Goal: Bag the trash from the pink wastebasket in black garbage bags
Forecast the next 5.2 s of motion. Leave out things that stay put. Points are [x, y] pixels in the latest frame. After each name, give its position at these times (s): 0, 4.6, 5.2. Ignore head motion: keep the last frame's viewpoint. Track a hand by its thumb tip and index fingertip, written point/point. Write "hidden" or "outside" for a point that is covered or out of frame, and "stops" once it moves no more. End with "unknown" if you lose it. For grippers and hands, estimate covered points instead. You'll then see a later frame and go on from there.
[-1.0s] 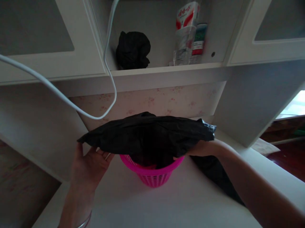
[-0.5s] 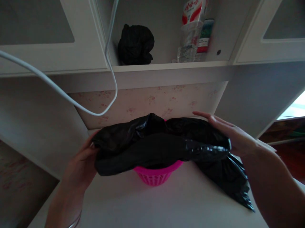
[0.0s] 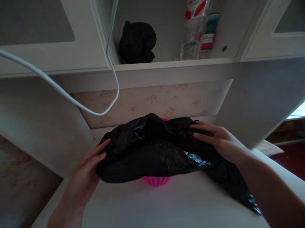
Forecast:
empty black garbage bag: [155, 149] [154, 174] [150, 169]
pink plastic wastebasket: [156, 178] [156, 181] [151, 175]
left hand: [109, 154]/[108, 141] [116, 202]/[142, 213] [183, 217]/[176, 198]
right hand: [193, 136]/[189, 128] outside/[171, 213] [179, 197]/[175, 197]

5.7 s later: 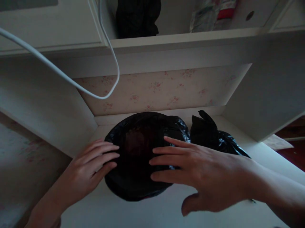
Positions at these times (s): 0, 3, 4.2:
empty black garbage bag: [145, 155] [147, 163] [149, 157]
right hand: [181, 215]/[151, 178] [184, 202]/[165, 179] [178, 187]/[180, 183]

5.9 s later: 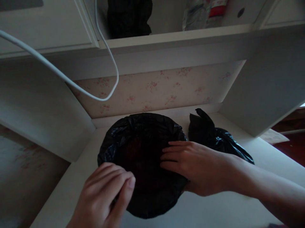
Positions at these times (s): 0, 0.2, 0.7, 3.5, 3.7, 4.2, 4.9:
empty black garbage bag: [144, 163] [144, 158] [149, 164] hidden hidden hidden [149, 170]
pink plastic wastebasket: [144, 166] [144, 163] [149, 167] hidden hidden hidden [152, 172]
left hand: [131, 179]/[136, 184] [161, 199]/[154, 191] [151, 217]/[130, 206] unknown
right hand: [177, 183]/[166, 173] [179, 178]/[179, 174] [186, 190]/[178, 172] unknown

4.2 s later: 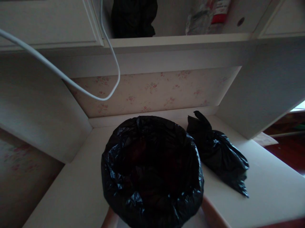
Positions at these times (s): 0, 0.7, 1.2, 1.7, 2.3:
empty black garbage bag: hidden [149, 173] [158, 168] [160, 157] [157, 141]
pink plastic wastebasket: hidden [153, 178] [159, 180] [164, 175] [164, 175]

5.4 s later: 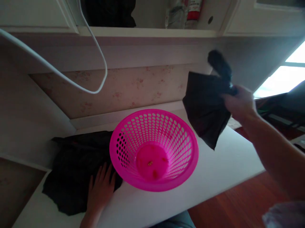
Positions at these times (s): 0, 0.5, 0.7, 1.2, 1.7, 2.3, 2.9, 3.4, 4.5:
black garbage bag with trash: [207, 104] [195, 93] [182, 81] [146, 85] [153, 134] [156, 149] [156, 151] [155, 153] [162, 155]
left hand: [108, 180]/[115, 172] [110, 179]/[113, 170] [110, 180]/[114, 172] [110, 179]/[114, 170] [111, 174]/[110, 167] [137, 123]/[137, 121] [137, 127]/[139, 130] [142, 137]/[146, 140] [148, 133]/[144, 123]

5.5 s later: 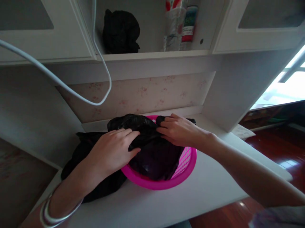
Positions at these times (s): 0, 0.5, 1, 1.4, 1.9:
black garbage bag with trash: [152, 149] [164, 164] [160, 166] [156, 162] [157, 159]
left hand: [139, 146]/[139, 135] [129, 197]/[138, 192] [112, 177]/[114, 157] [114, 157]/[109, 148] [109, 149]/[105, 150]
right hand: [161, 134]/[159, 133] [202, 180]/[185, 192] [193, 188]/[194, 187] [190, 171]/[192, 180] [201, 159]/[195, 161]

